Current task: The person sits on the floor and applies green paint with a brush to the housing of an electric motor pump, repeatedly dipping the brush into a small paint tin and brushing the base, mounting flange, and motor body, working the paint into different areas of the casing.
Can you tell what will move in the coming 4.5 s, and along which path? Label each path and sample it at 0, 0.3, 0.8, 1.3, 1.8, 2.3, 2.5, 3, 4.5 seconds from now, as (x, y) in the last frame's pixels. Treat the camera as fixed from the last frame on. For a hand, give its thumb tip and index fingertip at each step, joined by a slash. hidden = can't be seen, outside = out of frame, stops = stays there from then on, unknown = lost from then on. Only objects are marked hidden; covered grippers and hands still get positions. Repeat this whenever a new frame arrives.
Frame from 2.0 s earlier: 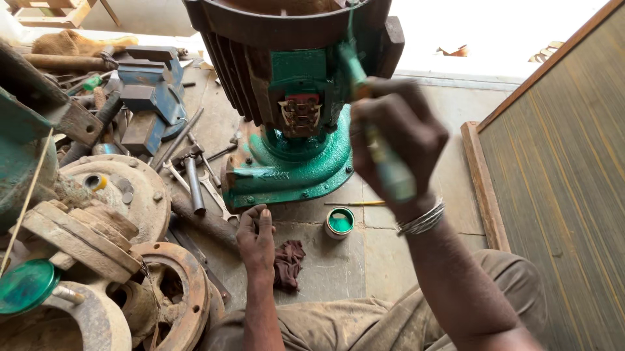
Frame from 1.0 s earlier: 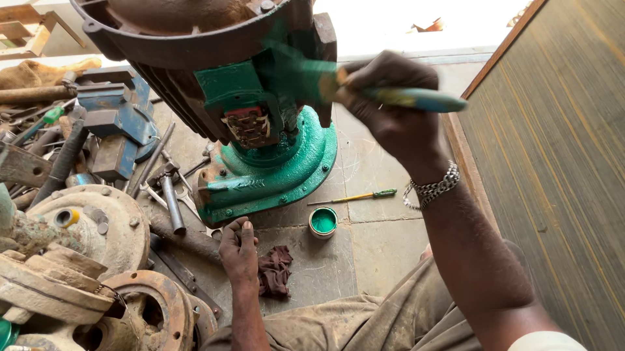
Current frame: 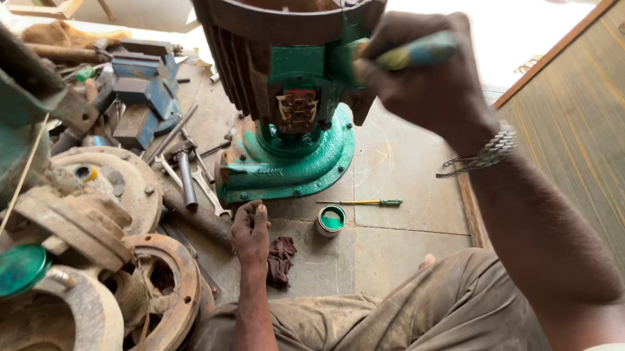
wide paintbrush with blue-yellow handle: (381, 59) (388, 56) (395, 74) (409, 86) (296, 146) (337, 124) (357, 117) (324, 94) (356, 211)
right hand: (360, 56)/(374, 60) (362, 64)/(371, 68) (361, 72)/(372, 73) (371, 76)/(381, 82) (289, 141)/(295, 142) (326, 125)/(332, 122) (338, 109)/(343, 111) (308, 104)/(310, 96) (348, 214)/(350, 210)

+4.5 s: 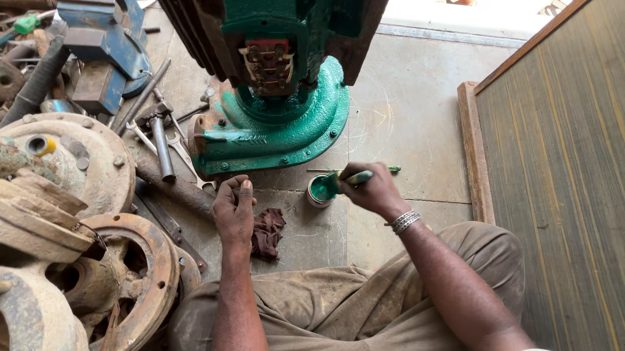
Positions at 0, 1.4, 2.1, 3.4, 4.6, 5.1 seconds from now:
wide paintbrush with blue-yellow handle: (347, 180) (358, 178) (365, 171) (381, 65) (361, 73) (375, 70)
right hand: (338, 184)/(340, 179) (351, 178)/(351, 172) (356, 170)/(355, 164) (361, 56)/(369, 27) (350, 73)/(357, 50) (380, 66)/(391, 49)

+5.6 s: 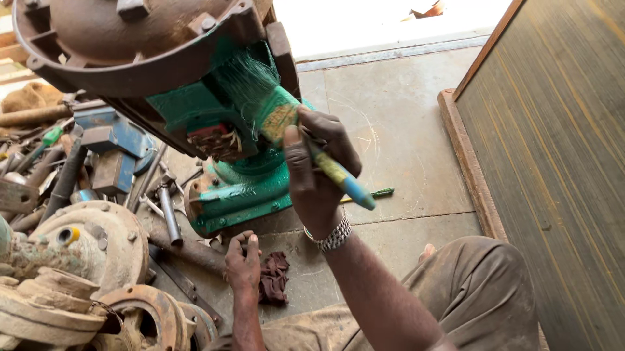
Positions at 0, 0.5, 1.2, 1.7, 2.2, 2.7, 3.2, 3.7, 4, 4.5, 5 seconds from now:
wide paintbrush with blue-yellow handle: (298, 137) (279, 72) (272, 55) (252, 36) (259, 43) (306, 70) (309, 166) (336, 208) (332, 212) (333, 210) (335, 207)
right hand: (290, 140)/(295, 131) (247, 66)/(259, 64) (261, 76)/(269, 62) (260, 61)/(273, 43) (248, 63)/(262, 47) (271, 74)/(282, 75) (288, 161)/(293, 158) (333, 214)/(338, 206) (324, 217)/(330, 212) (328, 215)/(330, 209) (331, 211)/(335, 206)

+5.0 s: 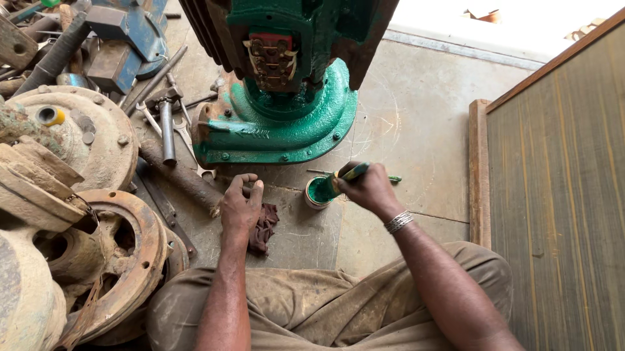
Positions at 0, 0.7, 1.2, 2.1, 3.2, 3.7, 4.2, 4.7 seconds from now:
wide paintbrush with blue-yellow handle: (344, 177) (361, 173) (363, 171) (355, 180) (316, 152) (294, 135) (298, 145) (344, 138)
left hand: (261, 183)/(253, 179) (260, 181)/(252, 177) (262, 179)/(254, 175) (259, 171)/(251, 166) stops
right hand: (339, 179)/(344, 176) (358, 164)/(361, 166) (366, 159)/(365, 162) (364, 161)/(356, 175) (311, 154)/(311, 151) (294, 144)/(292, 140) (295, 148)/(294, 144) (335, 136)/(338, 131)

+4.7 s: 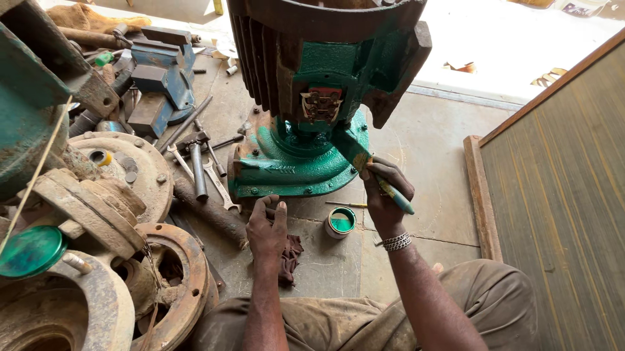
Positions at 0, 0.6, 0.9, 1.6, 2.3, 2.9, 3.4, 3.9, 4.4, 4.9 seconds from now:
wide paintbrush with blue-yellow handle: (371, 171) (377, 173) (382, 167) (367, 189) (325, 173) (363, 176) (394, 150) (366, 171) (302, 186) (319, 187)
right hand: (363, 169)/(367, 164) (367, 174)/(370, 170) (369, 166)/(370, 164) (354, 180)/(355, 179) (325, 183)/(324, 178) (351, 188)/(349, 182) (393, 160)/(389, 159) (356, 169)/(363, 165) (294, 190)/(296, 186) (319, 190)/(315, 184)

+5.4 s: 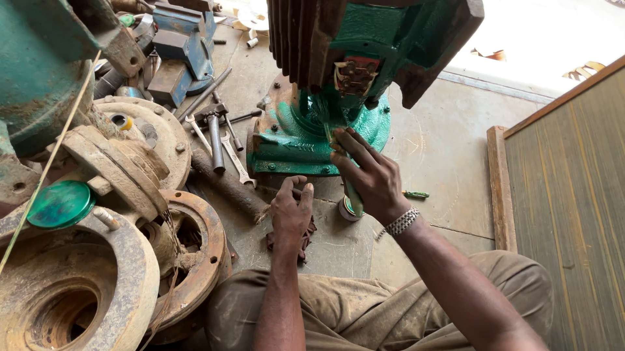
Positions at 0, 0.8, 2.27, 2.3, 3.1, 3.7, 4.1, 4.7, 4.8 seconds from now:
wide paintbrush with blue-yellow handle: (338, 154) (343, 150) (377, 157) (373, 169) (335, 144) (315, 132) (311, 151) (318, 139) (312, 151)
right hand: (342, 165)/(337, 159) (344, 163)/(340, 151) (372, 167)/(372, 165) (363, 171)/(363, 169) (313, 158)/(323, 155) (293, 143)/(304, 138) (293, 162)/(305, 156) (302, 146)/(311, 144) (298, 162)/(307, 157)

